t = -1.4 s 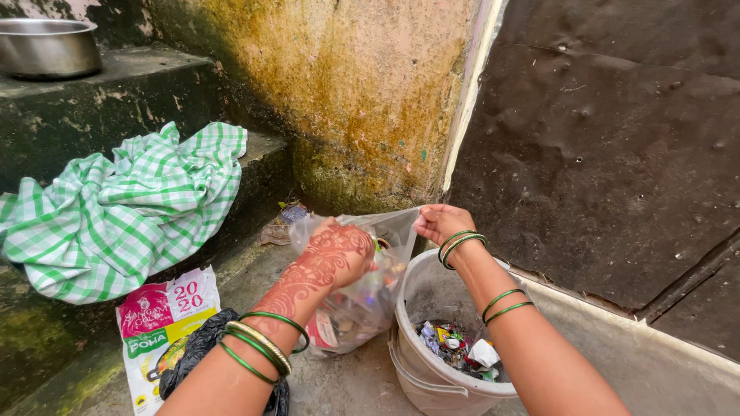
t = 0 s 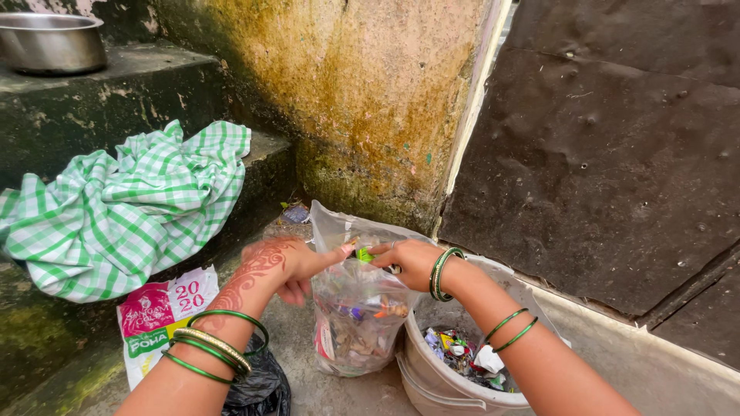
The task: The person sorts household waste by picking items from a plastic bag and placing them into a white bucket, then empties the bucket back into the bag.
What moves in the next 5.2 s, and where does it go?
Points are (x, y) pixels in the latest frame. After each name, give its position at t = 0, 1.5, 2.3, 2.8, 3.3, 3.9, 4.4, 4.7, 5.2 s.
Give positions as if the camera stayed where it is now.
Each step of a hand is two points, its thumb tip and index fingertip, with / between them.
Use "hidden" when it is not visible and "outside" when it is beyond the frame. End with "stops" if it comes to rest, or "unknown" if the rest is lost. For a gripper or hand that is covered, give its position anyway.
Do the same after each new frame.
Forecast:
clear plastic bag of waste: (356, 303) (327, 313) (328, 296) (325, 293) (327, 295) (326, 301) (319, 312) (314, 308) (324, 297)
small plastic bottle with green label: (365, 255) (333, 273) (316, 251) (301, 233) (232, 233) (247, 255) (251, 252) (253, 250) (257, 248)
left hand: (349, 251)/(303, 291) (309, 277)/(297, 294) (321, 243)/(309, 260) (305, 248)/(293, 269) (310, 243)/(291, 233) (305, 222)/(296, 227) (310, 221)/(301, 229) (311, 221)/(302, 226) (299, 212)/(292, 218)
right hand: (394, 280)/(371, 268) (353, 282)/(341, 260) (336, 300)/(336, 289) (350, 242)/(348, 215) (356, 231)/(354, 209) (335, 259)/(337, 237) (325, 272)/(316, 265) (338, 281)/(323, 271) (332, 252)/(336, 232)

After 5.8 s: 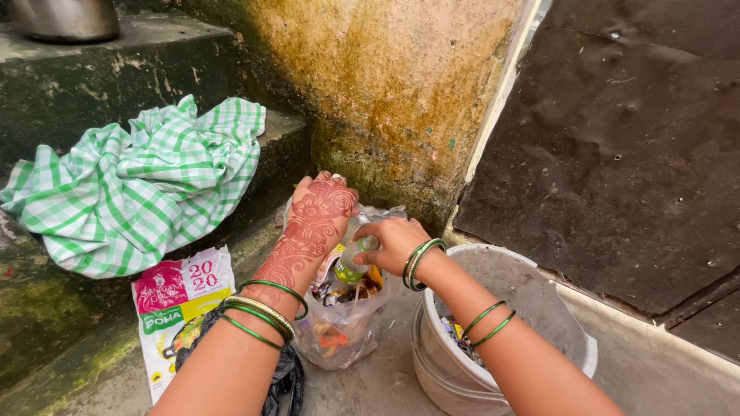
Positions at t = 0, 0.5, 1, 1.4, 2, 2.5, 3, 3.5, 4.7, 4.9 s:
clear plastic bag of waste: (341, 298) (339, 290) (337, 273) (339, 277) (341, 278) (327, 284) (337, 269) (349, 277) (380, 265) (376, 254)
small plastic bottle with green label: (355, 260) (340, 283) (341, 260) (346, 266) (327, 283) (327, 283) (327, 283) (327, 283) (437, 269) (444, 252)
left hand: (348, 213)/(343, 206) (346, 186)/(340, 183) (325, 217)/(283, 190) (296, 238)/(293, 231) (299, 230)/(299, 217) (299, 228)/(295, 217) (279, 209)/(274, 226) (320, 223)/(314, 246) (354, 170)/(352, 202) (352, 160)/(348, 192)
right hand: (357, 262)/(359, 241) (342, 286)/(339, 261) (355, 253)/(354, 232) (365, 240)/(373, 223) (363, 281)/(369, 274) (343, 298)/(342, 293) (405, 228)/(385, 223) (423, 217)/(392, 209) (515, 270)/(528, 239) (534, 296)/(553, 266)

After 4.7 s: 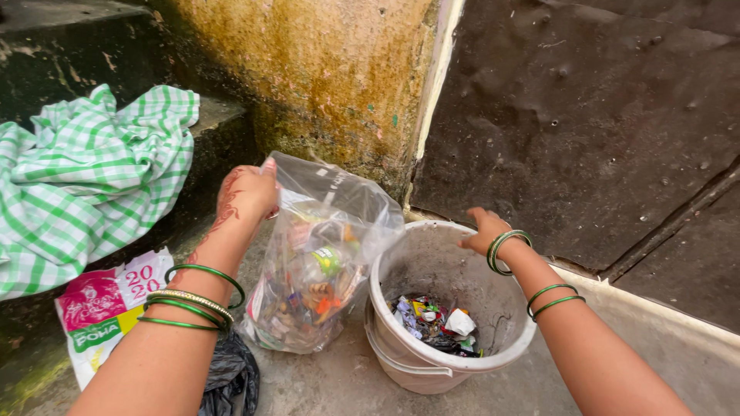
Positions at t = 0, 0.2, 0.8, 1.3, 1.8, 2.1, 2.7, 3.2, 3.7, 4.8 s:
clear plastic bag of waste: (314, 257) (309, 246) (298, 253) (299, 264) (292, 255) (285, 257) (285, 258) (283, 258) (284, 264) (278, 271)
white plastic bucket: (446, 303) (450, 306) (439, 304) (421, 305) (424, 289) (409, 296) (408, 291) (414, 295) (428, 216) (316, 72)
small plastic bottle with green label: (326, 261) (337, 241) (339, 236) (336, 251) (323, 245) (305, 255) (294, 255) (295, 257) (278, 265) hidden
left hand: (274, 158)/(277, 192) (269, 147)/(272, 182) (296, 173)/(282, 186) (300, 200)/(287, 226) (281, 182)/(268, 205) (277, 182)/(259, 200) (275, 184)/(257, 201) (270, 189)/(253, 203) (273, 179)/(254, 196) (268, 184)/(266, 183)
right hand: (461, 245)/(473, 212) (483, 268)/(500, 236) (481, 262)/(480, 242) (445, 242)/(444, 225) (467, 228)/(460, 215) (420, 256)/(418, 240) (436, 236)/(423, 218) (449, 244)/(447, 237) (510, 195)/(502, 169) (453, 50)/(448, 7)

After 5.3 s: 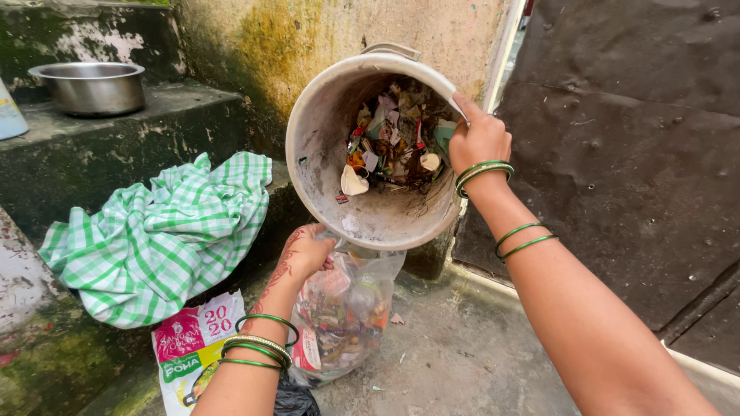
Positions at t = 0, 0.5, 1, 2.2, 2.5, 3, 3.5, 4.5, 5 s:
white plastic bucket: (379, 150) (364, 155) (356, 151) (348, 139) (344, 130) (343, 133) (339, 123) (342, 137) (368, 164)
green and white poha wrapper: (445, 136) hidden hidden hidden hidden hidden hidden (372, 245) (376, 244)
crumpled printed paper: hidden hidden hidden hidden hidden hidden hidden (325, 225) (344, 211)
left hand: (334, 240)/(330, 226) (326, 243)/(318, 228) (321, 241)/(301, 225) (317, 244)/(297, 229) (316, 246)/(296, 228) (315, 243)/(298, 230) (317, 246)/(298, 226) (302, 221)/(293, 214) (313, 215)/(307, 213)
right hand: (465, 121)/(457, 94) (449, 136)/(436, 99) (444, 145)/(427, 106) (431, 153)/(412, 111) (430, 162)/(409, 116) (428, 164)/(405, 117) (429, 166)/(400, 114) (422, 173)/(402, 116) (442, 169)/(431, 122)

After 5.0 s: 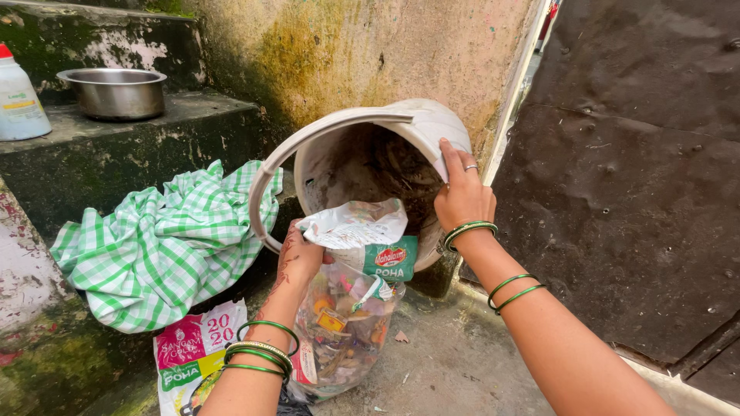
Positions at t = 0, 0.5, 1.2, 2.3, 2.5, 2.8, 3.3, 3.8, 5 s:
white plastic bucket: (379, 179) (392, 182) (385, 190) (445, 272) (448, 291) (445, 302) (446, 313) (440, 321) (441, 323)
green and white poha wrapper: (383, 259) (377, 261) (377, 265) (371, 267) (373, 268) (375, 269) (382, 277) (391, 282) (397, 282)
crumpled printed paper: (353, 224) (377, 224) (356, 217) (387, 232) (396, 238) (403, 241) (411, 253) (417, 260) (422, 264)
left hand: (321, 227)/(316, 225) (316, 242)/(336, 228) (322, 246)/(323, 247) (318, 242)/(321, 238) (321, 243)/(323, 238) (326, 246)/(329, 240) (331, 252)/(341, 247) (337, 255)/(347, 250) (334, 252)/(351, 255)
right hand: (453, 187)/(443, 141) (463, 187)/(459, 147) (455, 185)/(449, 143) (498, 256)/(498, 258) (499, 279)/(495, 284) (498, 298)/(492, 303) (494, 315)/(494, 313) (489, 325)/(490, 323) (459, 312)/(491, 293)

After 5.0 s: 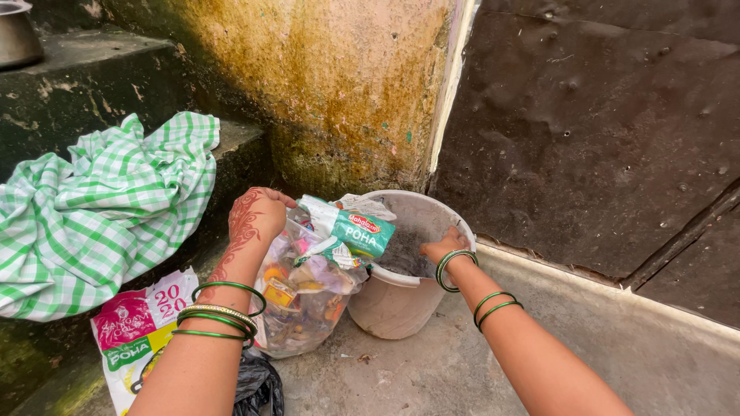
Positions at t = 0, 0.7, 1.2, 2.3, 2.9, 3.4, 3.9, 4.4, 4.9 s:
clear plastic bag of waste: (303, 287) (297, 286) (301, 283) (290, 292) (293, 286) (297, 287) (296, 289) (286, 291) (268, 292)
green and white poha wrapper: (349, 229) (334, 239) (355, 200) hidden (306, 227) (306, 227) (308, 220) (264, 206) (230, 229)
crumpled printed paper: (365, 207) (374, 229) hidden (346, 232) (346, 232) (346, 232) (340, 231) (261, 207) (238, 212)
left hand: (274, 205)/(295, 206) (271, 205)/(290, 206) (270, 225)/(286, 203) (266, 213)/(267, 181) (270, 216)/(267, 185) (268, 214)/(272, 188) (270, 217)/(272, 190) (251, 213)/(250, 190) (210, 210)/(219, 180)
right hand: (421, 251)/(453, 227) (340, 268)/(344, 209) (361, 209)/(358, 199) (294, 251)/(289, 247) (320, 217)/(299, 195) (376, 280)/(383, 222) (365, 258)/(359, 238) (317, 248)/(287, 224) (263, 260)/(263, 264)

